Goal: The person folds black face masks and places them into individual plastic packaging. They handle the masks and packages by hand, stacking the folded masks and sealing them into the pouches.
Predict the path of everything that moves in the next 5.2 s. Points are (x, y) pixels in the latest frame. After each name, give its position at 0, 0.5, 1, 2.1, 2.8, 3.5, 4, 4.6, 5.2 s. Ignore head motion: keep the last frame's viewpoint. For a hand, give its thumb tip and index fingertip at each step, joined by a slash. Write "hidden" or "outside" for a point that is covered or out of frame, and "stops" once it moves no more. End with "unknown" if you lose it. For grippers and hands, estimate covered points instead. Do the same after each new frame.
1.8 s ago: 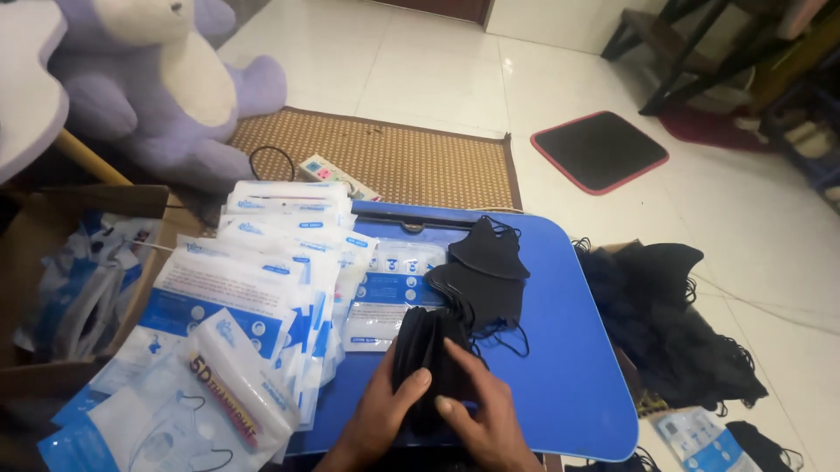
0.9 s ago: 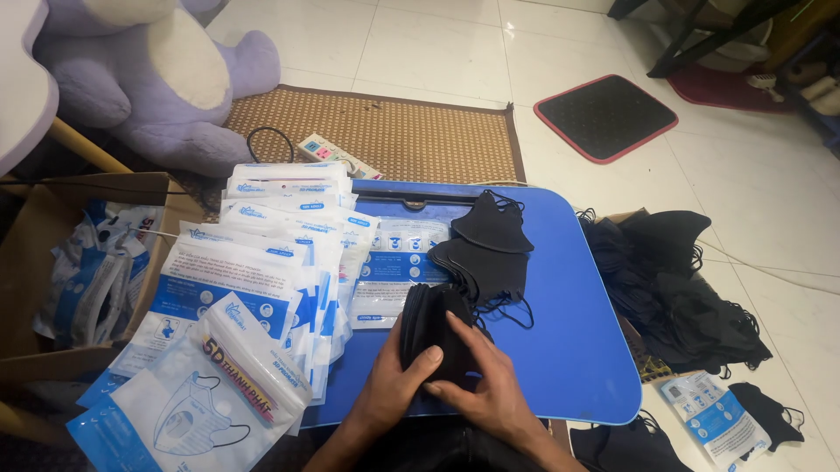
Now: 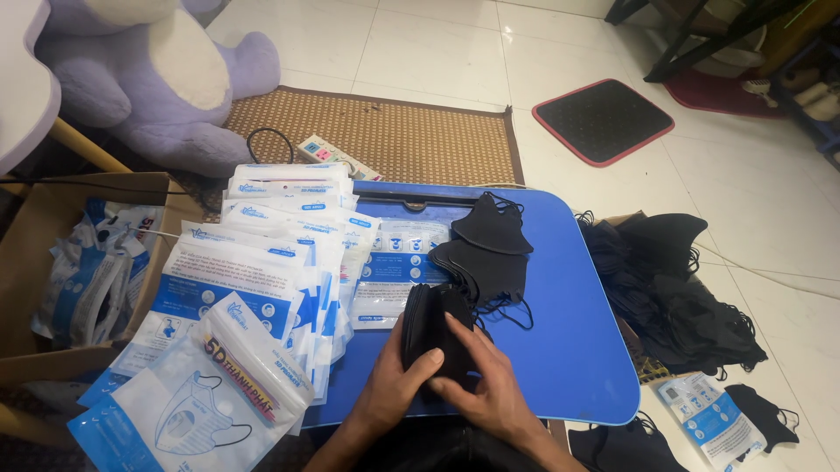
left hand: (434, 358)/(429, 308) (403, 334)/(423, 303) (396, 339)/(411, 326) (405, 337)/(437, 329) (412, 341)/(436, 309) (412, 342)/(439, 318) (421, 347)/(441, 311) (407, 336)/(430, 305) (429, 349)/(428, 305)
right hand: (433, 388)/(443, 318) (451, 367)/(435, 329) (428, 388)/(439, 321) (424, 392)/(438, 318) (433, 388)/(441, 317) (433, 382)/(435, 326) (434, 383)/(443, 316) (435, 375)/(434, 328) (430, 383)/(433, 321)

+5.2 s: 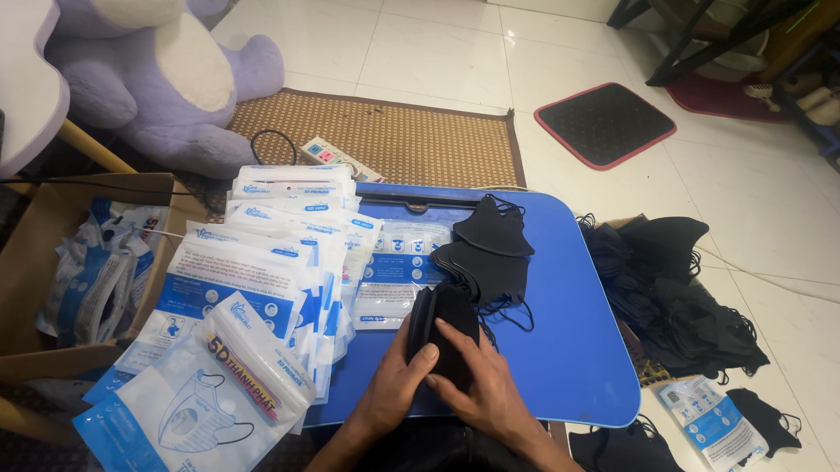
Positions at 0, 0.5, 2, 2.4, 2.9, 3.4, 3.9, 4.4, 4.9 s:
left hand: (431, 348)/(430, 305) (433, 350)/(431, 304) (425, 340)/(427, 304) (422, 340)/(429, 304) (408, 334)/(433, 303) (399, 337)/(436, 314) (413, 339)/(436, 305) stops
right hand: (432, 383)/(436, 321) (432, 385)/(435, 322) (437, 374)/(448, 313) (437, 376)/(446, 314) (429, 381)/(438, 321) (425, 387)/(440, 329) (438, 378)/(466, 313) (446, 370)/(468, 308) (440, 375)/(470, 307)

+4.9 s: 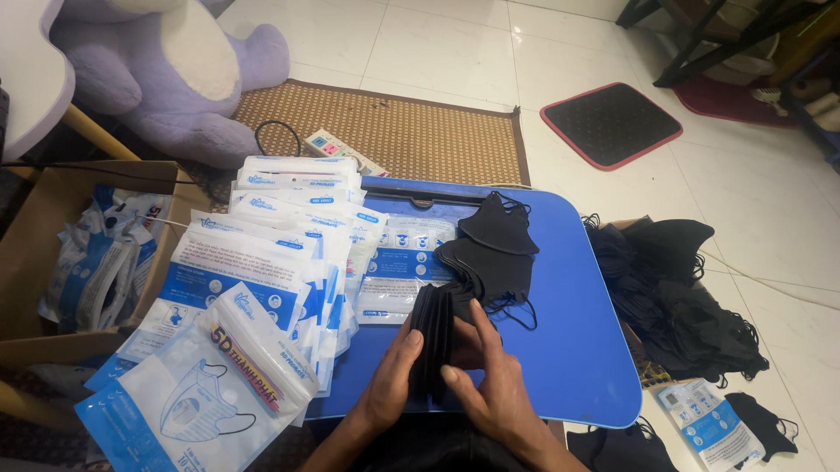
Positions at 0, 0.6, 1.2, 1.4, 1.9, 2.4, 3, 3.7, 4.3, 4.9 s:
left hand: (415, 332)/(442, 301) (414, 332)/(441, 300) (411, 333)/(434, 306) (409, 332)/(432, 306) (409, 332)/(434, 304) (411, 334)/(438, 301) (422, 350)/(438, 298) (411, 338)/(433, 296) stops
right hand: (444, 370)/(475, 303) (449, 369)/(473, 299) (424, 380)/(459, 305) (434, 376)/(458, 304) (448, 362)/(440, 322) (446, 366)/(453, 306) (420, 387)/(445, 309) (455, 357)/(449, 307) (422, 383)/(442, 310) (430, 376)/(446, 304)

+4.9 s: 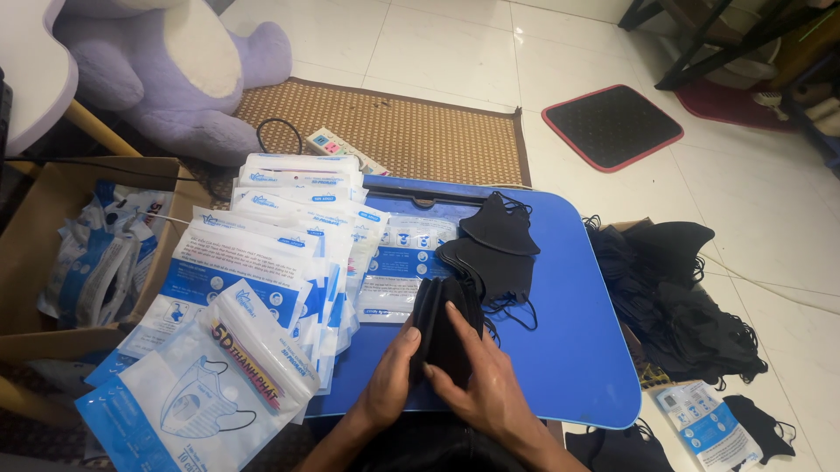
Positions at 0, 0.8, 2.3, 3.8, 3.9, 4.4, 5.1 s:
stack of black face masks: (444, 330) (445, 331) (448, 333) (456, 334) (457, 335) (524, 321) (482, 341)
left hand: (408, 333)/(435, 306) (409, 335)/(434, 310) (423, 342)/(443, 296) (429, 342)/(451, 304) (430, 345)/(451, 305) (387, 314)/(412, 306) (430, 339)/(452, 318)
right hand: (431, 375)/(447, 304) (430, 372)/(449, 305) (438, 365)/(451, 311) (459, 366)/(468, 307) (458, 364)/(473, 304) (564, 338)/(561, 315) (521, 344)/(509, 333)

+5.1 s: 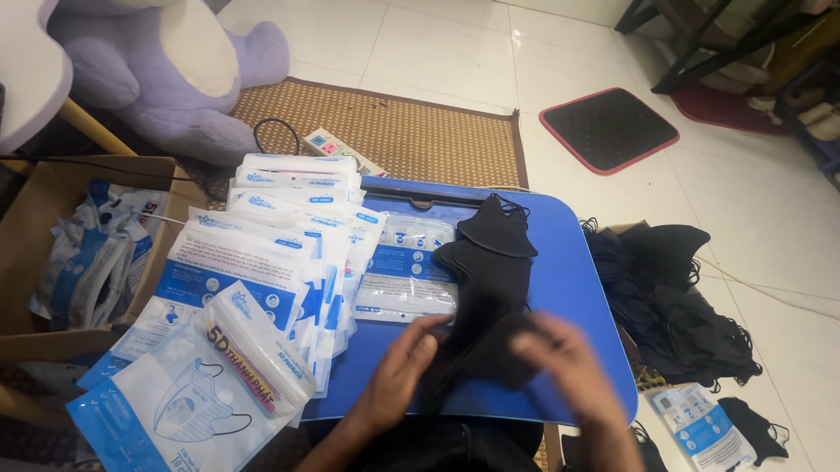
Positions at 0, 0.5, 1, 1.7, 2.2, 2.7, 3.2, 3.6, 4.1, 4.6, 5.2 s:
stack of black face masks: (482, 344) (576, 276) (644, 290) (497, 336) (475, 312) (475, 309) (461, 335) (405, 331) (336, 324) (343, 323) (388, 313)
blue and white plastic mask pouch: (406, 267) (406, 267) (406, 267) (406, 267) (406, 267) (406, 267) (406, 267) (406, 267) (404, 262) (447, 244) (451, 275)
left hand: (430, 341)/(451, 320) (436, 340)/(456, 326) (435, 341)/(455, 327) (472, 353)/(476, 346) (456, 324)/(459, 307) (453, 322)/(455, 309) (395, 316)/(457, 299) (393, 340)/(400, 325) (321, 343)/(315, 313) (329, 339)/(328, 309) (371, 324)/(375, 293)
right hand: (521, 347)/(509, 336) (605, 267)/(597, 254) (704, 279)/(651, 261) (519, 311)/(506, 300) (506, 318)/(509, 273) (492, 330)/(490, 304) (469, 356)/(461, 335) (473, 366)/(447, 302) (423, 320)/(415, 284) (491, 287)/(484, 262) (493, 326)/(475, 309)

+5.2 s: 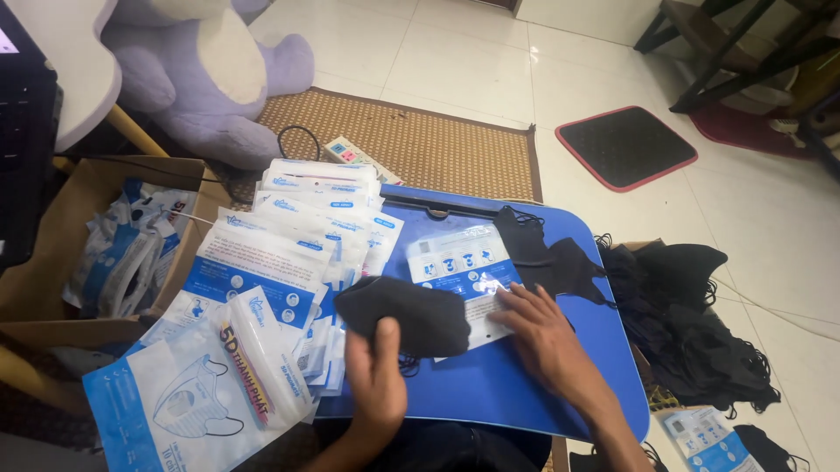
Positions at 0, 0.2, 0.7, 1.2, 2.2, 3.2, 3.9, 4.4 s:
stack of black face masks: (403, 317) (466, 322) (527, 318) (576, 317) (524, 337) (516, 353) (503, 351) (497, 352)
blue and white plastic mask pouch: (466, 283) (472, 277) (472, 277) (471, 291) (462, 308) (466, 296) (447, 292) (464, 281)
left hand: (387, 327)/(391, 298) (451, 324)/(458, 304) (517, 327)/(513, 294) (452, 346)/(462, 296) (459, 365)/(454, 351) (467, 347)/(472, 335) (465, 364)/(477, 341) (456, 360)/(466, 347)
right hand: (506, 336)/(488, 319) (521, 376)/(525, 285) (535, 343)/(525, 317) (588, 339)/(576, 314) (545, 349)/(528, 341) (545, 369)/(524, 346) (539, 363)/(524, 347) (533, 365)/(515, 343)

